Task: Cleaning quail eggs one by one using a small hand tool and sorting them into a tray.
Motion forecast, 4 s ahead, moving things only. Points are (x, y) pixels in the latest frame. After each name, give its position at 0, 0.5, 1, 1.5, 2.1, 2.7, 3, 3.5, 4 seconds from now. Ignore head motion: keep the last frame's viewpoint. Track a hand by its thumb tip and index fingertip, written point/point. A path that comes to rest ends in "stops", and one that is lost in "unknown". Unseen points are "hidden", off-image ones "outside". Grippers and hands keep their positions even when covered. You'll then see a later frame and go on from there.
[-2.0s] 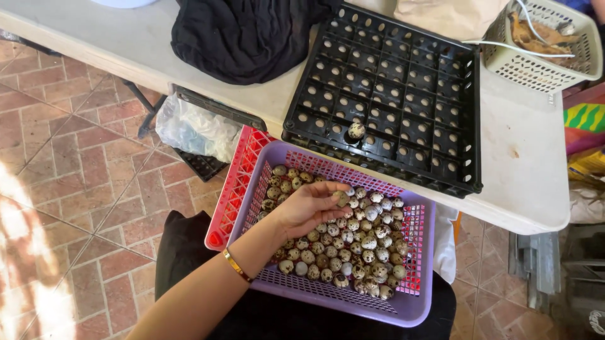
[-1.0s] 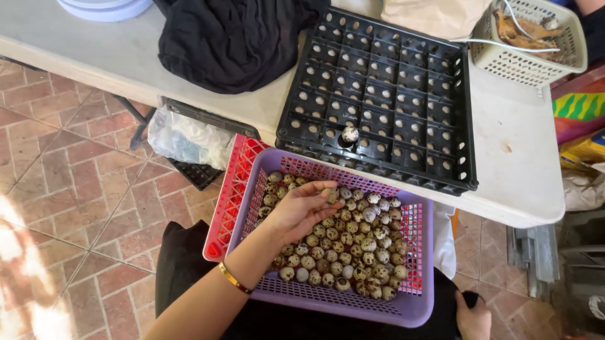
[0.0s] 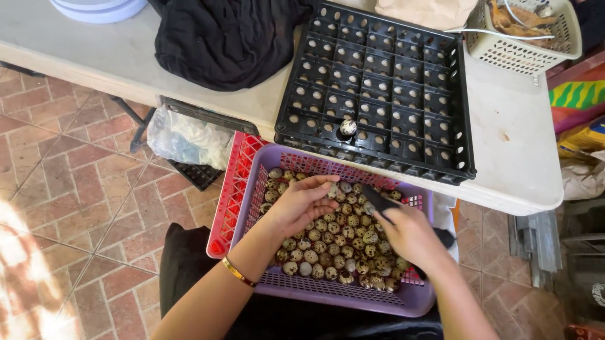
small black wiping cloth: (383, 203) (356, 200) (353, 206) (353, 202) (358, 203) (358, 202) (355, 208) (357, 202) (358, 200)
right hand: (375, 222)/(380, 231) (360, 211)/(358, 212) (365, 209)/(358, 207) (363, 210)/(357, 204) (367, 211)/(359, 201) (371, 208)/(360, 201) (367, 212)/(358, 207) (368, 209)/(360, 204) (370, 209)/(365, 207)

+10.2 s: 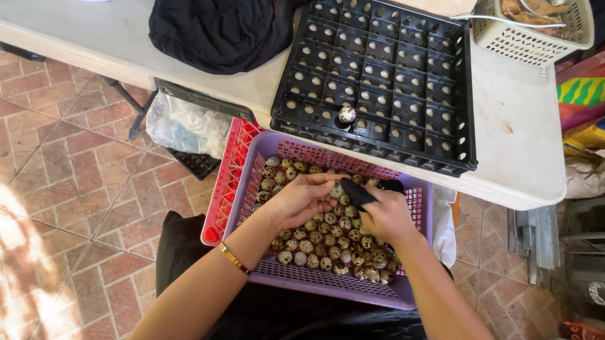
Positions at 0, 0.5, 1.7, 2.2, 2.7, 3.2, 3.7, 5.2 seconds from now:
right hand: (366, 203)/(364, 209) (367, 202)/(362, 205) (368, 205)/(369, 217) (371, 203)/(369, 215) (369, 198)/(366, 211) (368, 200)/(366, 211) (354, 200)/(361, 213) (357, 200)/(358, 200)

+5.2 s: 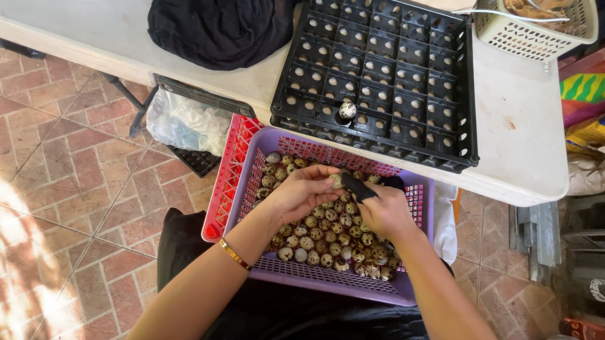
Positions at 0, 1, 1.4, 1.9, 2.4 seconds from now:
speckled quail egg: (337, 180) (340, 192) (339, 187) stops
right hand: (358, 197)/(359, 197) (350, 195)/(361, 208) (352, 194)/(362, 205) (350, 194)/(363, 210) (350, 200)/(359, 203)

